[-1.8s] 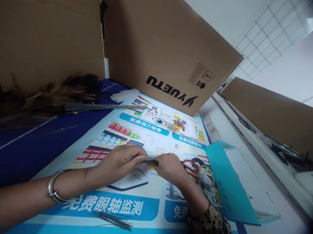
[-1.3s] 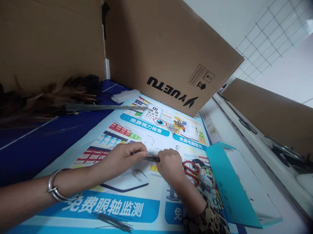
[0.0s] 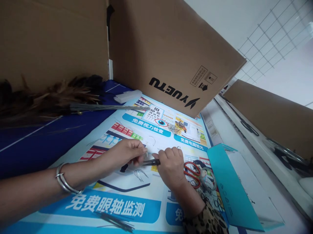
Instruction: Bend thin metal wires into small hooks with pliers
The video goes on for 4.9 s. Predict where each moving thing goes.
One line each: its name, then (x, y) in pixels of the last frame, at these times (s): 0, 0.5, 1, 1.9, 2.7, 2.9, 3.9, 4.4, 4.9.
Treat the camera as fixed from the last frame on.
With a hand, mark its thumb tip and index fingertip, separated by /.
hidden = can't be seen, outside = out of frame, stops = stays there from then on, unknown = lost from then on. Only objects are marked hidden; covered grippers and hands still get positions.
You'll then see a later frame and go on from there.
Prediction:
dark needle-nose pliers: (157, 162) (156, 162) (155, 162) (153, 165) (154, 168) (154, 165) (162, 154) stops
thin bent metal wire: (146, 156) (144, 159) (143, 160) (144, 162) (146, 165) (148, 164) (146, 154) hidden hidden
left hand: (152, 149)/(142, 157) (152, 151)/(142, 160) (151, 151)/(141, 159) (146, 154)/(143, 161) (148, 159)/(145, 164) (145, 159)/(144, 165) (143, 155)/(145, 157) (136, 173)/(143, 172) (136, 173)/(139, 175)
right hand: (155, 153)/(160, 158) (154, 152)/(160, 157) (153, 152)/(160, 157) (155, 163)/(156, 165) (155, 169)/(156, 169) (158, 166)/(156, 167) (158, 152)/(159, 157) stops

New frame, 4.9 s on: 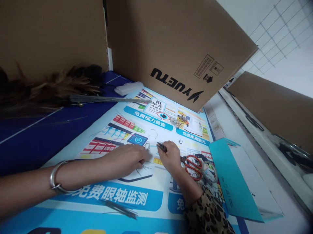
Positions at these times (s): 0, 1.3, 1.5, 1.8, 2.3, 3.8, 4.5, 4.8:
dark needle-nose pliers: (164, 149) (162, 156) (163, 153) (162, 154) (160, 155) (158, 160) (161, 160) (161, 153)
thin bent metal wire: (146, 164) (149, 147) (148, 148) (148, 151) (148, 154) (147, 158) (149, 154) (147, 145)
left hand: (139, 164)/(141, 167) (151, 138)/(146, 147) (153, 138)/(146, 146) (154, 142)/(147, 150) (155, 145)/(146, 153) (151, 151)/(146, 156) (150, 150)/(147, 156) (150, 141)/(143, 145)
right hand: (159, 146)/(160, 151) (158, 148)/(157, 153) (160, 145)/(164, 149) (158, 144)/(165, 147) (157, 145)/(164, 149) (158, 162)/(159, 163) (156, 161)/(161, 164) (159, 148)/(163, 152)

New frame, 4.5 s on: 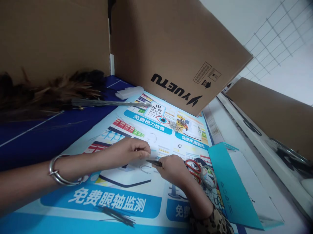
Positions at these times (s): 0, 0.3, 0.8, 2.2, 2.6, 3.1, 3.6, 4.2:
dark needle-nose pliers: (159, 164) (160, 158) (156, 158) (155, 159) (153, 159) (152, 161) (152, 163) (164, 153)
thin bent metal wire: (148, 159) (146, 149) (145, 155) (144, 156) (143, 156) (145, 158) (146, 161) (151, 147)
left hand: (149, 154)/(146, 160) (150, 145)/(142, 149) (153, 149)/(144, 153) (151, 151)/(144, 155) (148, 150)/(144, 154) (146, 152)/(145, 157) (146, 157)/(144, 163) (149, 146)/(148, 151)
right hand: (155, 165)/(159, 168) (158, 153)/(162, 157) (155, 149)/(160, 156) (158, 150)/(159, 157) (155, 153)/(158, 158) (159, 160)/(157, 163) (159, 163)/(158, 167) (161, 149)/(163, 153)

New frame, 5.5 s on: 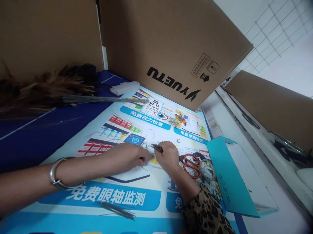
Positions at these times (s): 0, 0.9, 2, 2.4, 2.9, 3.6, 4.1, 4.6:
dark needle-nose pliers: (160, 150) (160, 151) (162, 151) (161, 152) (161, 153) (161, 153) (158, 154) (157, 157)
thin bent metal wire: (147, 162) (147, 148) (149, 151) (148, 152) (148, 153) (148, 153) (146, 151) (146, 155)
left hand: (141, 161)/(143, 166) (151, 148)/(139, 151) (152, 143)/(148, 150) (153, 146)/(146, 154) (153, 146)/(146, 155) (153, 145)/(144, 154) (151, 145)/(144, 153) (147, 150)/(142, 158)
right hand: (157, 148)/(157, 150) (157, 142)/(163, 149) (156, 143)/(166, 147) (156, 143)/(165, 148) (155, 144)/(164, 148) (155, 143)/(166, 149) (155, 147)/(162, 152) (160, 156)/(160, 158)

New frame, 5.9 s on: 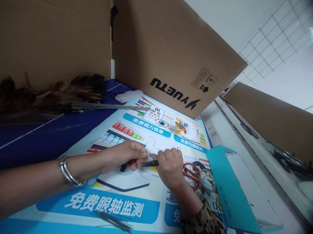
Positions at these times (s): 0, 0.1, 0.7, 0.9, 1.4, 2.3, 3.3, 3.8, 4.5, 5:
dark needle-nose pliers: (156, 163) (156, 163) (154, 164) (154, 164) (152, 164) (152, 168) (161, 157) (159, 158) (161, 158) (159, 161)
thin bent metal wire: (145, 159) (145, 159) (144, 160) (144, 161) (143, 160) (143, 165) (149, 151) hidden hidden hidden
thin bent metal wire: (143, 174) (143, 174) (143, 174) (143, 174) (143, 174) (143, 174) (143, 174) (146, 171) (147, 160) (147, 155)
left hand: (152, 153)/(141, 162) (152, 154)/(141, 162) (151, 155)/(141, 162) (151, 156)/(141, 162) (148, 155)/(141, 160) (144, 158)/(143, 166) (146, 149)/(147, 153) (141, 172)/(143, 173) (147, 156)/(145, 161) (152, 155)/(141, 159)
right hand: (152, 153)/(160, 159) (152, 153)/(160, 159) (151, 154)/(159, 160) (151, 154)/(159, 161) (154, 158)/(157, 163) (157, 168)/(157, 172) (157, 153)/(158, 158) (155, 154)/(156, 159) (158, 153)/(159, 158) (157, 151)/(162, 158)

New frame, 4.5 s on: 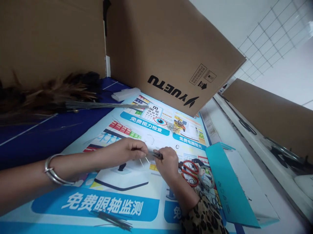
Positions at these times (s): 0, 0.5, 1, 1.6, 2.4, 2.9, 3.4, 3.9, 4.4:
dark needle-nose pliers: (160, 156) (158, 159) (157, 161) (158, 160) (159, 160) (159, 161) (157, 162) (154, 165) (155, 165)
left hand: (146, 155)/(144, 160) (150, 154)/(139, 158) (151, 153)/(140, 157) (153, 152)/(146, 159) (151, 153)/(143, 159) (151, 156)/(144, 161) (150, 157)/(144, 159) (145, 160)/(141, 165) (147, 160)/(145, 165)
right hand: (157, 151)/(158, 156) (155, 150)/(161, 157) (153, 151)/(160, 158) (152, 151)/(162, 156) (153, 151)/(163, 156) (153, 151)/(163, 157) (153, 152)/(161, 159) (155, 166)/(156, 167) (155, 166)/(156, 167)

